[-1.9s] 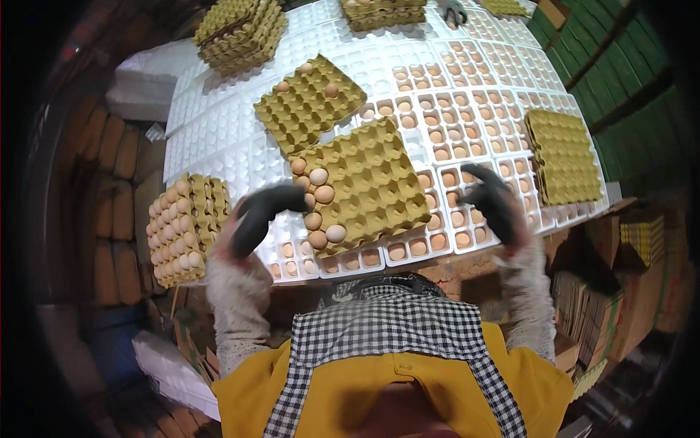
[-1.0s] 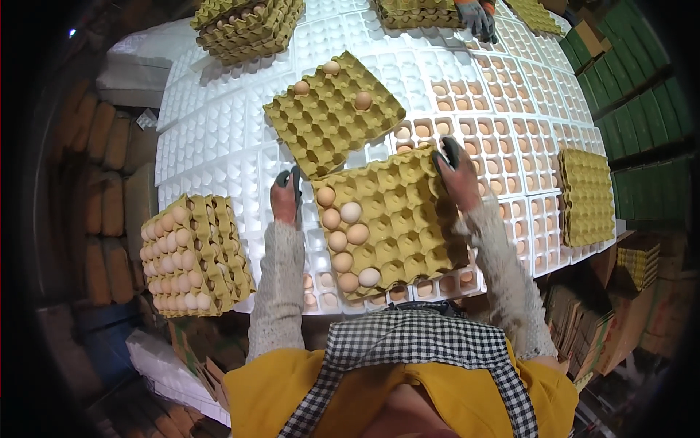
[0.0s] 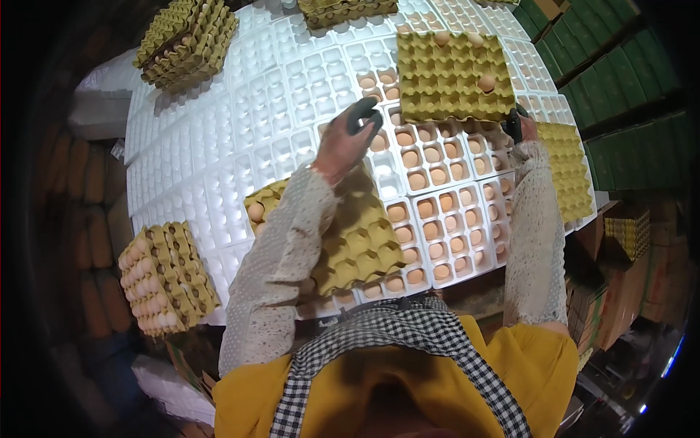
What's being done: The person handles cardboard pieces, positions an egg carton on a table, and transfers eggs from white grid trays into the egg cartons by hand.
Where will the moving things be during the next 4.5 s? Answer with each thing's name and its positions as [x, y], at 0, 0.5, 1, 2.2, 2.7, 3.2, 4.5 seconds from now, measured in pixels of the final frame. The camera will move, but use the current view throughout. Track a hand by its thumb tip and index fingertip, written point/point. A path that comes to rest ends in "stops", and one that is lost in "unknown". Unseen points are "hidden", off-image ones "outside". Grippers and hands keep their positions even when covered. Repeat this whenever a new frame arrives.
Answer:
yellow pulp egg tray: [345, 241] [345, 241] [318, 233] [325, 236] [325, 229] [340, 236] [473, 205]
pale egg: [276, 229] [276, 229] [276, 229] [273, 228] [274, 223] [283, 228] [462, 177]
pale egg: [303, 289] [303, 289] [303, 289] [296, 291] [300, 284] [314, 296] [457, 262]
brown egg: [256, 211] [256, 211] [256, 211] [253, 214] [252, 210] [257, 213] [406, 179]
brown egg: [285, 249] [285, 249] [285, 249] [280, 248] [282, 242] [292, 249] [440, 216]
brown egg: [278, 276] [278, 276] [278, 276] [274, 276] [276, 270] [286, 279] [433, 250]
brown egg: [286, 295] [286, 295] [286, 295] [280, 296] [285, 290] [296, 301] [439, 267]
left hand: [377, 122]/[373, 104] [250, 278]/[250, 269] [264, 263]/[276, 259] [259, 258]/[271, 248] [265, 247]/[276, 239] [276, 251]/[293, 240] [425, 210]/[403, 192]
right hand: [509, 113]/[506, 108] [387, 216]/[388, 200] [368, 228]/[359, 211] [375, 252]/[370, 224] [370, 214]/[357, 215] [400, 231]/[389, 216] [469, 184]/[460, 169]

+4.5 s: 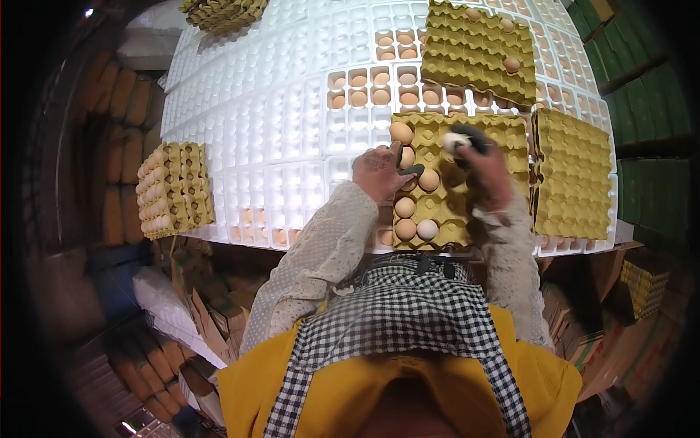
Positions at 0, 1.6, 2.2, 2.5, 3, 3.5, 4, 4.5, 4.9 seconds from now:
yellow pulp egg tray: [459, 181] [459, 181] [459, 181] [459, 181] [459, 181] [459, 181] [465, 183] [577, 177] [575, 176]
pale egg: [455, 142] [381, 118] stops
pale egg: [427, 229] [427, 229] [427, 229] [439, 227] [383, 144] [383, 138] stops
brown egg: [429, 181] hidden [485, 181] hidden hidden hidden hidden hidden hidden
brown egg: [405, 207] [405, 207] [406, 203] [388, 200] [342, 171] [319, 155] hidden hidden hidden
brown egg: [406, 229] [406, 229] [406, 229] [406, 229] [331, 181] hidden hidden hidden hidden
left hand: [413, 170]/[396, 147] [368, 139]/[363, 120] [409, 213]/[410, 178] [383, 205]/[390, 185] [356, 185]/[346, 163] [331, 155]/[323, 137] [392, 191]/[390, 172] [400, 193]/[403, 176] [423, 143]/[421, 121]
right hand: [458, 151]/[455, 134] [393, 153]/[394, 123] [487, 177]/[477, 158] [439, 242]/[443, 214] [387, 160]/[387, 141] [354, 190]/[350, 163] [542, 203]/[545, 181] [592, 228]/[591, 229] [585, 214]/[593, 208]

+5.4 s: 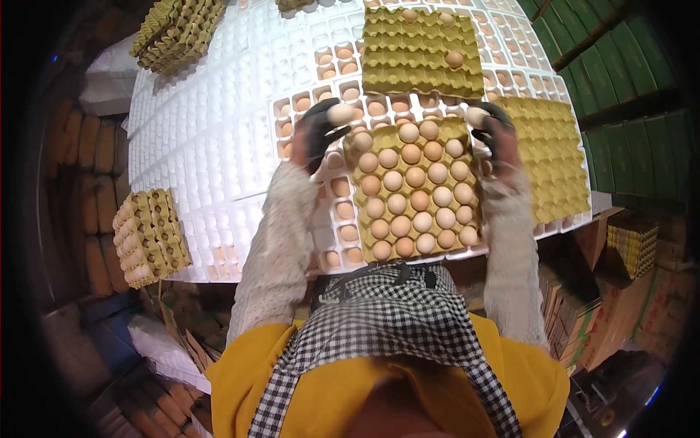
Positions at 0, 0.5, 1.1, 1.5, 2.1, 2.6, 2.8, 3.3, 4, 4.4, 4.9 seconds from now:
pale egg: [409, 132] [409, 132] [376, 154] [247, 227] hidden hidden hidden hidden hidden hidden hidden
pale egg: [340, 114] [356, 131] hidden hidden hidden hidden hidden hidden hidden hidden hidden
pale egg: [477, 116] [449, 117] [424, 127] [333, 234] hidden hidden hidden hidden hidden hidden hidden
pale egg: hidden hidden hidden hidden hidden [401, 174] [409, 175] [397, 145] hidden hidden hidden
brown egg: hidden hidden hidden [373, 182] [373, 182] [373, 182] [373, 179] [369, 212] [230, 251] hidden hidden
brown egg: hidden hidden hidden hidden hidden hidden hidden hidden hidden [409, 153] [451, 143]
pale egg: hidden hidden hidden hidden hidden hidden hidden hidden hidden [383, 226] [384, 195]
left hand: [328, 115]/[336, 105] [339, 130]/[346, 127] [369, 159]/[358, 146] [260, 231]/[247, 218] [283, 228]/[271, 210] [363, 208]/[358, 178] [372, 192]/[368, 164] [368, 225]/[356, 205] [231, 241]/[226, 233] [275, 233]/[265, 219] [384, 203]/[387, 182]
right hand: [480, 114]/[475, 107] [456, 120]/[447, 108] [413, 133]/[436, 121] [341, 244]/[339, 216] [325, 256]/[313, 240] [403, 185]/[403, 159] [416, 185]/[416, 156] [402, 163]/[401, 142] [265, 234]/[252, 219] [406, 159]/[408, 137] [469, 147]/[471, 122]

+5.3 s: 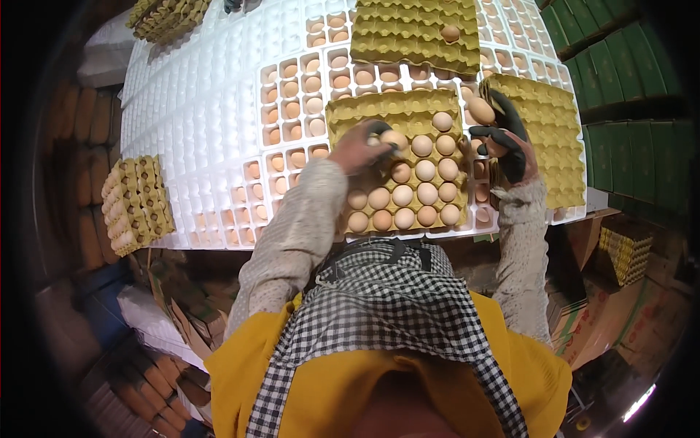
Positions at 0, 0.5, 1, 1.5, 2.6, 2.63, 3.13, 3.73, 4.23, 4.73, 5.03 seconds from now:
brown egg: [480, 109] [480, 94] [227, 169] hidden hidden hidden hidden hidden hidden hidden hidden
pale egg: [442, 120] hidden hidden hidden [455, 138] [459, 138] [464, 164] [324, 126] [234, 114] hidden hidden
left hand: [389, 148]/[389, 128] [409, 170]/[410, 153] [245, 201]/[231, 186] [183, 203]/[182, 197] [422, 162]/[434, 136] [422, 160]/[434, 135] [425, 170]/[423, 153] [399, 194]/[400, 179] [249, 148]/[237, 138] [230, 129]/[226, 115] [339, 188]/[339, 166]
right hand: [501, 124]/[486, 100] [454, 118]/[473, 111] [228, 174]/[237, 159] [196, 177]/[188, 164] [452, 145]/[462, 125] [461, 146]/[468, 126] [468, 172]/[470, 148] [456, 196]/[477, 187] [243, 131]/[255, 108] [272, 164]/[271, 138] [435, 189]/[454, 169]

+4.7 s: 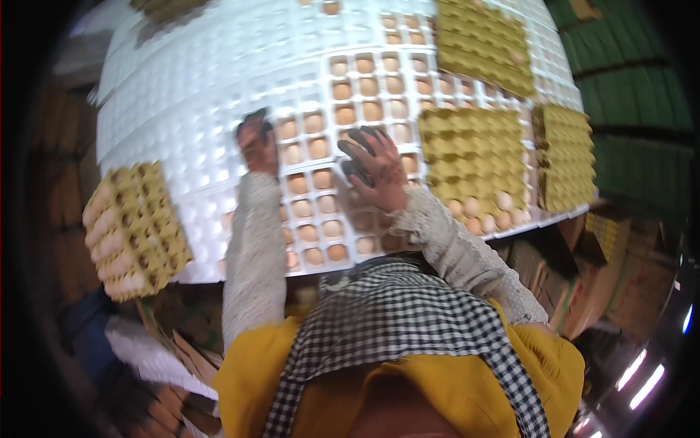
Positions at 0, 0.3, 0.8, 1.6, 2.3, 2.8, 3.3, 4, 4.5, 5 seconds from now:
pale egg: hidden [485, 223] [485, 223] [489, 218] [297, 66] hidden hidden hidden hidden hidden
pale egg: hidden hidden hidden hidden [517, 216] [517, 216] [505, 215] [387, 91] hidden hidden
left hand: [272, 130]/[268, 112] [439, 202]/[440, 180] [464, 216]/[456, 200] [439, 204]/[436, 196] [268, 96]/[260, 81] [277, 108]/[272, 92] [449, 240]/[450, 221] [340, 62]/[328, 40] [338, 73]/[331, 50] [414, 147]/[415, 125]
right hand: [355, 176]/[355, 146] [502, 198]/[513, 179] [500, 228]/[502, 208] [496, 222]/[494, 204] [298, 77]/[308, 54] [395, 145]/[397, 112] [504, 212]/[518, 199] [389, 106]/[398, 81] [395, 95]/[403, 68] [472, 231]/[475, 206]

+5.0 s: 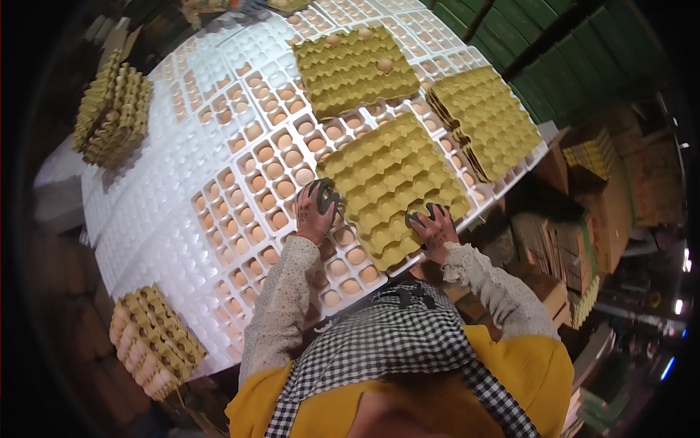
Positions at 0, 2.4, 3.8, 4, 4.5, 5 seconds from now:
stack of empty yellow trays: [483, 123] [478, 155] [556, 317] stops
left hand: [331, 200]/[322, 181] [245, 133]/[235, 123] [346, 260]/[330, 236] [347, 254]/[336, 230] [351, 304]/[340, 282] [132, 366]/[130, 359]
right hand: [424, 242]/[413, 219] [477, 197]/[481, 186] [533, 344]/[531, 338] [503, 334]/[504, 329] [426, 295]/[424, 280] [195, 324]/[198, 305]

